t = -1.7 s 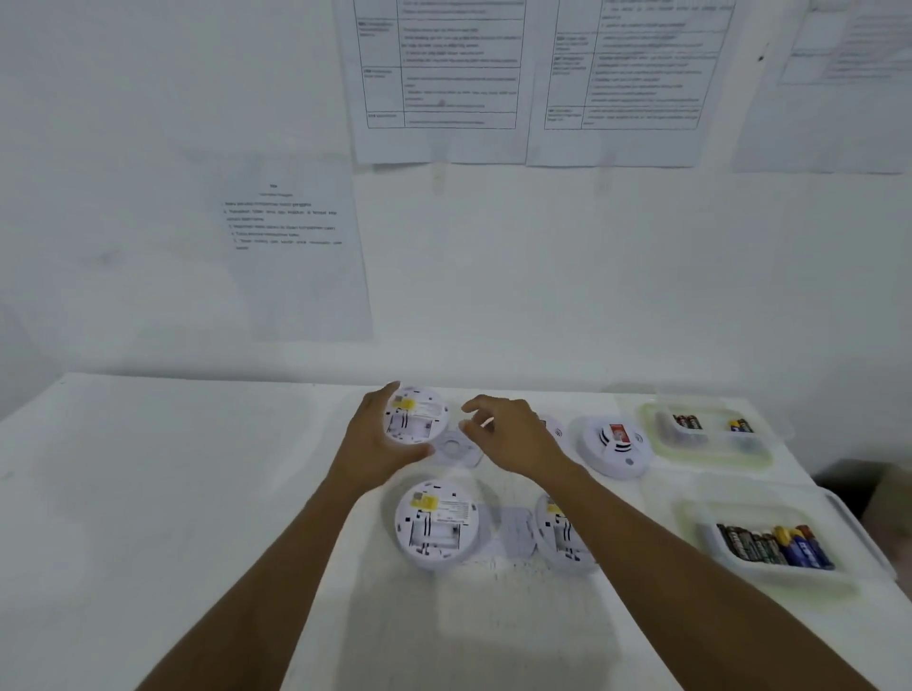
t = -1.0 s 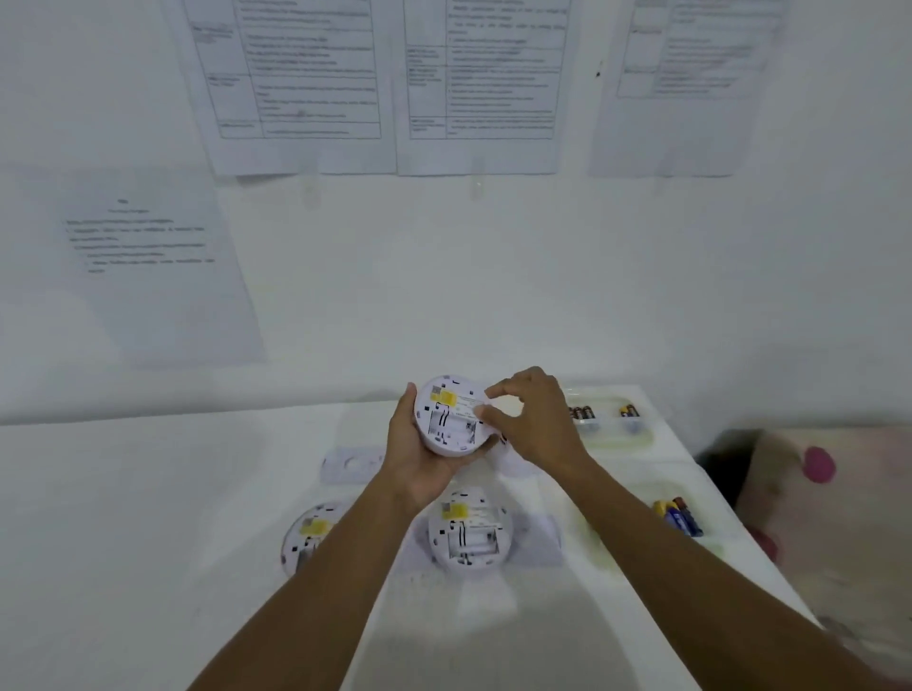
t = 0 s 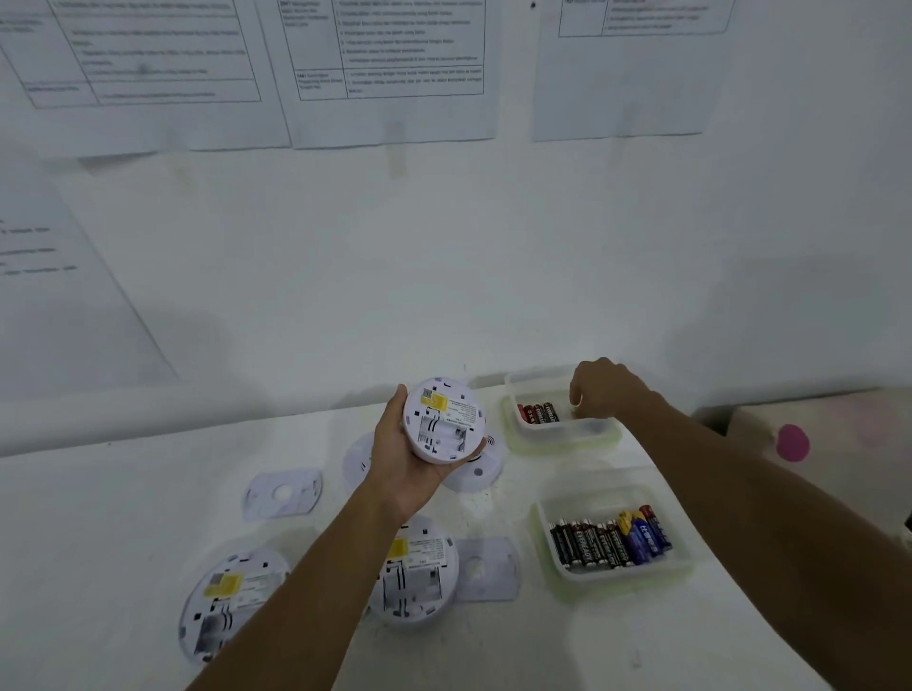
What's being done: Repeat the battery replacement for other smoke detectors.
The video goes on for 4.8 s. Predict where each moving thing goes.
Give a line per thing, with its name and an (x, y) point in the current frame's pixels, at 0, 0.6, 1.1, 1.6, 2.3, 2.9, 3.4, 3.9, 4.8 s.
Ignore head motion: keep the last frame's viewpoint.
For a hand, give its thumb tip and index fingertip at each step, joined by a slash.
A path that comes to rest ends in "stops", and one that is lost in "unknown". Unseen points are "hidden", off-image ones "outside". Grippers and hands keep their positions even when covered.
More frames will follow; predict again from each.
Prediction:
white round smoke detector: (443, 420) (443, 419) (430, 427) (431, 415) (435, 409) (420, 410) (425, 421) (405, 437) (407, 484)
blue and yellow battery: (550, 406) (489, 401) (437, 452) (439, 438) (438, 431) (427, 431) (432, 445) (408, 465) (404, 517)
black battery: (593, 409) (593, 409) (593, 409) (593, 409) (593, 409) (544, 388) (441, 420) (397, 466) (419, 507)
left hand: (414, 388)/(458, 393) (414, 396)/(448, 381) (387, 403)/(439, 393) (389, 392)/(434, 379) (396, 382)/(438, 376) (382, 384)/(426, 375) (383, 395)/(436, 389) (361, 411)/(415, 401) (358, 451)/(416, 443)
right hand: (576, 417)/(577, 406) (494, 389)/(498, 385) (456, 448)/(458, 447) (500, 443)/(470, 425) (590, 398)/(574, 387) (546, 387)/(541, 377) (456, 420)/(460, 409) (410, 463)/(420, 442) (381, 505)/(425, 428)

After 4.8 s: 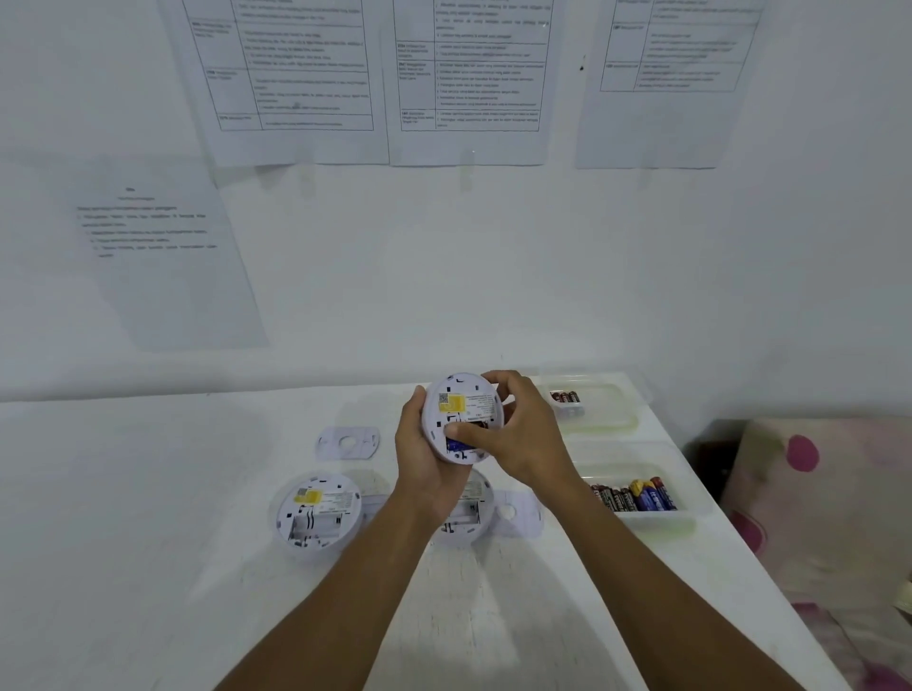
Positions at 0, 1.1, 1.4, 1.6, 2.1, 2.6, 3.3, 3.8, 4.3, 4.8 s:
white round smoke detector: (463, 417) (243, 426) (247, 428) (250, 424) (296, 417) (326, 426) (331, 433) (314, 432) (334, 411) (299, 416)
white plastic mounting plate: (348, 443) (339, 438) (339, 439) (334, 396) (364, 405) (341, 422) (341, 430) (325, 430) hidden hidden
blue and yellow battery: (459, 445) (246, 446) (247, 447) (250, 443) (296, 438) hidden hidden hidden hidden hidden
black battery: (476, 426) (206, 432) (203, 432) (207, 428) (259, 424) hidden hidden hidden hidden hidden
left hand: (426, 392)/(473, 386) (193, 405)/(243, 393) (196, 407)/(246, 397) (200, 403)/(247, 390) (251, 394)/(296, 384) (292, 402)/(342, 396) (297, 408)/(346, 401) (273, 399)/(332, 394) (323, 434)/(306, 390) (287, 454)/(278, 400)
right hand: (445, 427)/(479, 378) (339, 456)/(336, 427) (333, 456)/(339, 422) (327, 383)/(326, 386) (329, 395)/(357, 378) (303, 423)/(332, 374) (310, 426)/(335, 391) (307, 407)/(330, 397) (338, 396)/(350, 378) (317, 441)/(317, 392)

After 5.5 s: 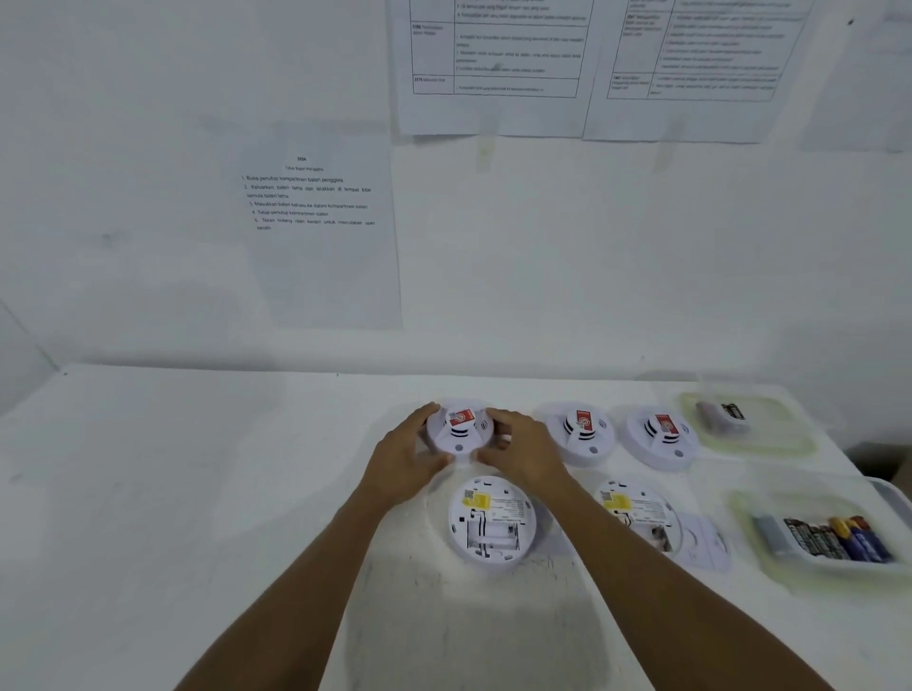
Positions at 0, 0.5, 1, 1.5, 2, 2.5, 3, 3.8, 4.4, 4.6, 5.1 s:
white round smoke detector: (492, 520) (492, 520) (491, 514) (550, 470) (627, 435) (632, 421) (629, 420) (639, 409) (636, 407) stops
black Eveready battery: (737, 412) (737, 412) (737, 412) (737, 412) (737, 412) (737, 412) (742, 409) (688, 430) (670, 430) (669, 429) (667, 420)
left hand: (454, 455)/(441, 408) (445, 447)/(420, 412) (471, 497)/(472, 492) (530, 446)/(569, 442) (621, 397)/(665, 402) (631, 384)/(660, 388) (628, 383)/(657, 385) (629, 380)/(670, 378) (628, 376)/(661, 373) (628, 376)/(663, 372) (632, 368)/(659, 365)
right hand: (478, 458)/(483, 422) (494, 441)/(501, 405) (515, 498)/(504, 473) (589, 462)/(586, 440) (705, 405)/(699, 398) (752, 412)/(744, 403) (743, 413)/(741, 402) (703, 430)/(715, 432) (744, 420)/(724, 406) (780, 393)/(758, 386) (727, 409)/(718, 401)

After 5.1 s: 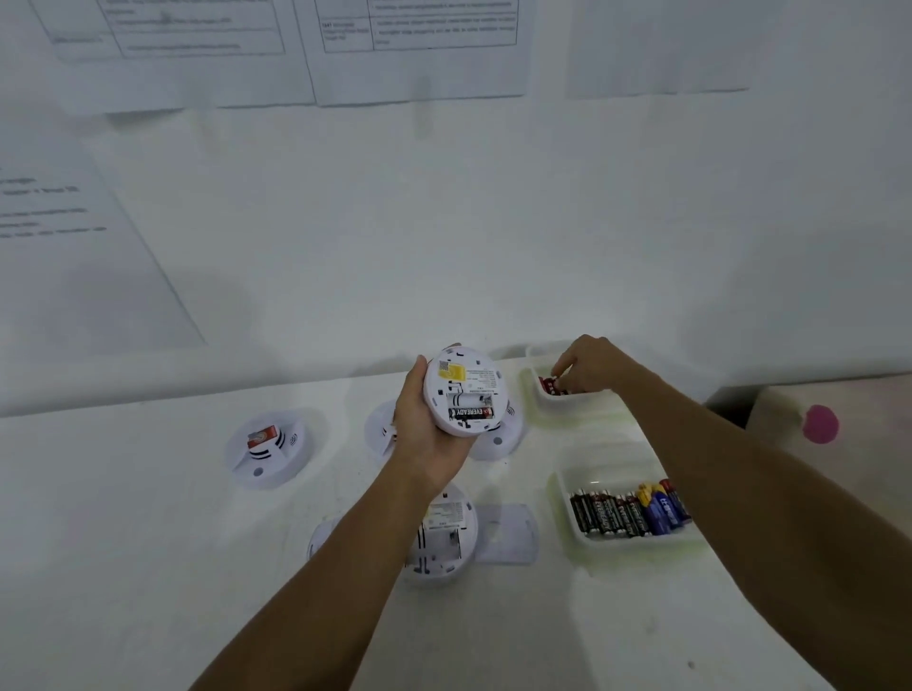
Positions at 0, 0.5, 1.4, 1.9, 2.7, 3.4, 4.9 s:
white round smoke detector: (466, 390) (466, 386) (447, 441) (368, 470) (226, 503) (277, 494) (315, 492)
white plastic mounting plate: (322, 540) (322, 540) (322, 540) (316, 548) (306, 560) (318, 493) (292, 516)
black Eveready battery: (472, 413) (473, 409) (449, 485) (362, 520) (211, 550) (268, 541) hidden
black Eveready battery: (560, 386) (528, 356) (451, 469) (358, 503) (207, 534) (265, 526) hidden
left hand: (428, 362)/(465, 353) (430, 355)/(466, 348) (416, 411)/(450, 394) (310, 450)/(359, 435) (147, 496)/(197, 471) (209, 480)/(260, 456) (262, 477)/(316, 456)
right hand: (558, 385)/(553, 376) (531, 359)/(531, 341) (433, 467)/(473, 393) (361, 503)/(396, 425) (319, 578)/(304, 506) (338, 453)/(312, 439) (263, 518)/(297, 467)

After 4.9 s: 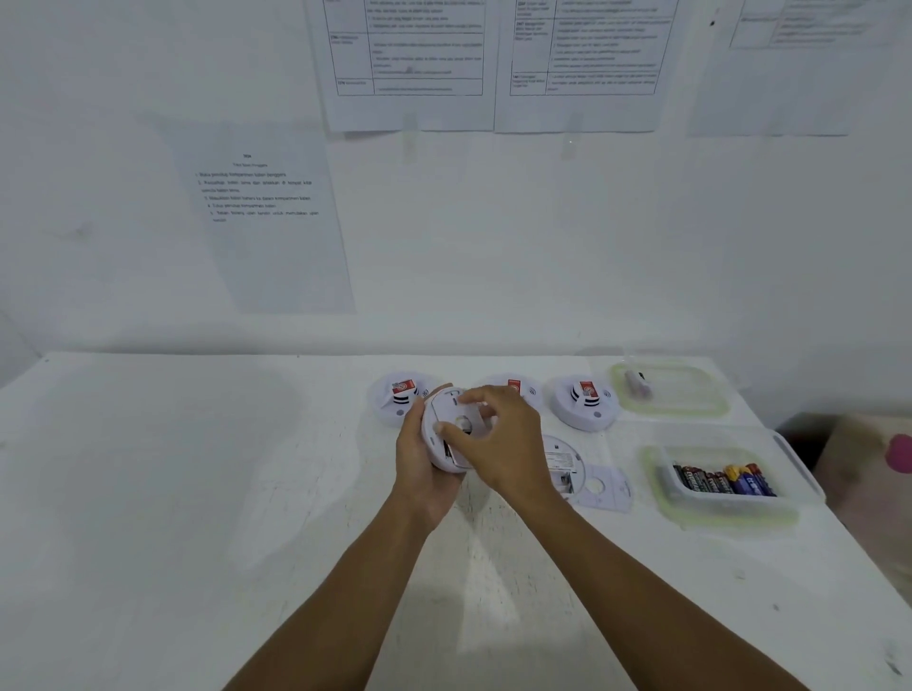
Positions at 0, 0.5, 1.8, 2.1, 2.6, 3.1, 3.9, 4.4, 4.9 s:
white round smoke detector: (450, 429) (448, 427) (421, 475) (419, 476) stops
white round smoke detector: (557, 467) (557, 467) (557, 467) (557, 467) (557, 467) (540, 472) (545, 433) (573, 399) (579, 380)
left hand: (427, 402)/(461, 396) (429, 397)/(454, 386) (424, 519)/(403, 450) (415, 519)/(395, 444) (417, 503)/(398, 449) (494, 449)/(489, 425) (506, 406)/(526, 405) (545, 375)/(582, 376) (556, 354)/(592, 359)
right hand: (437, 425)/(458, 394) (437, 418)/(456, 396) (451, 484)/(444, 459) (430, 512)/(447, 462) (437, 509)/(451, 463) (559, 455)/(550, 434) (580, 435)/(580, 414) (608, 394)/(604, 378) (660, 376)/(651, 370)

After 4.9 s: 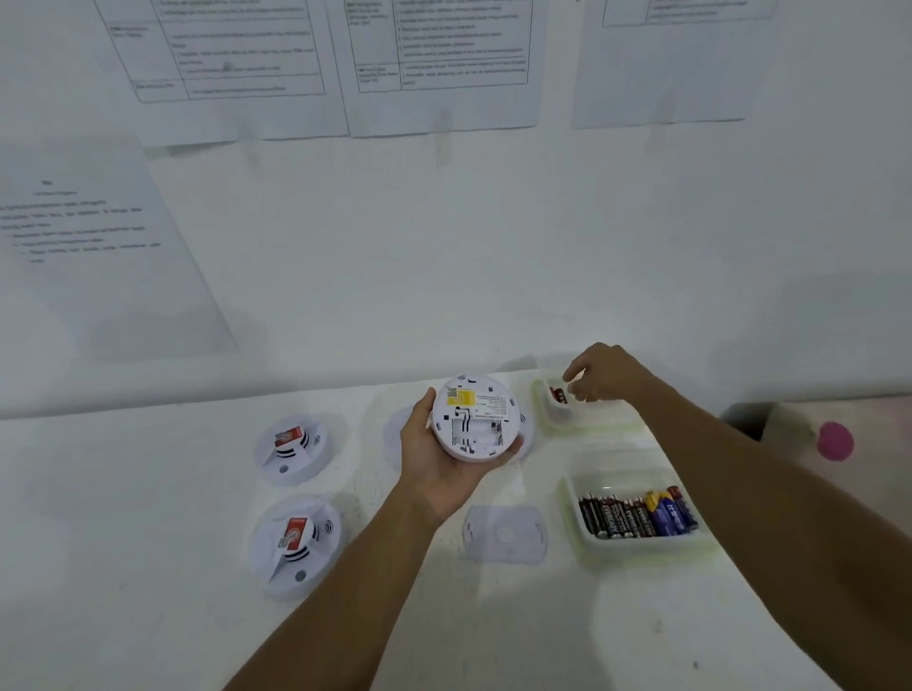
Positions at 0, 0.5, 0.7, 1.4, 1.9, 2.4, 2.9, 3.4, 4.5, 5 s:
white round smoke detector: (476, 417) (474, 415) (470, 412) (448, 419) (444, 418) (454, 402) (457, 400) (453, 403) (454, 445) (413, 486)
red battery: (563, 396) (565, 393) (550, 356) (454, 446) (449, 442) (458, 425) (461, 422) (457, 426) (454, 477) (417, 514)
red battery: (556, 395) (556, 395) (556, 395) (556, 395) (556, 394) (556, 393) (557, 392) (562, 387) (458, 462) (417, 498)
left hand: (447, 390)/(492, 389) (443, 389)/(485, 390) (439, 389)/(482, 383) (406, 402)/(455, 389) (408, 395)/(450, 386) (419, 380)/(458, 371) (424, 379)/(464, 370) (421, 382)/(460, 373) (420, 420)/(459, 417) (377, 461)/(417, 445)
right hand: (577, 394)/(568, 388) (565, 387)/(561, 380) (554, 354)/(547, 339) (495, 468)/(473, 437) (510, 442)/(479, 426) (561, 401)/(552, 390) (561, 402)/(555, 391) (561, 389)/(558, 376) (431, 473)/(482, 408) (465, 514)/(474, 458)

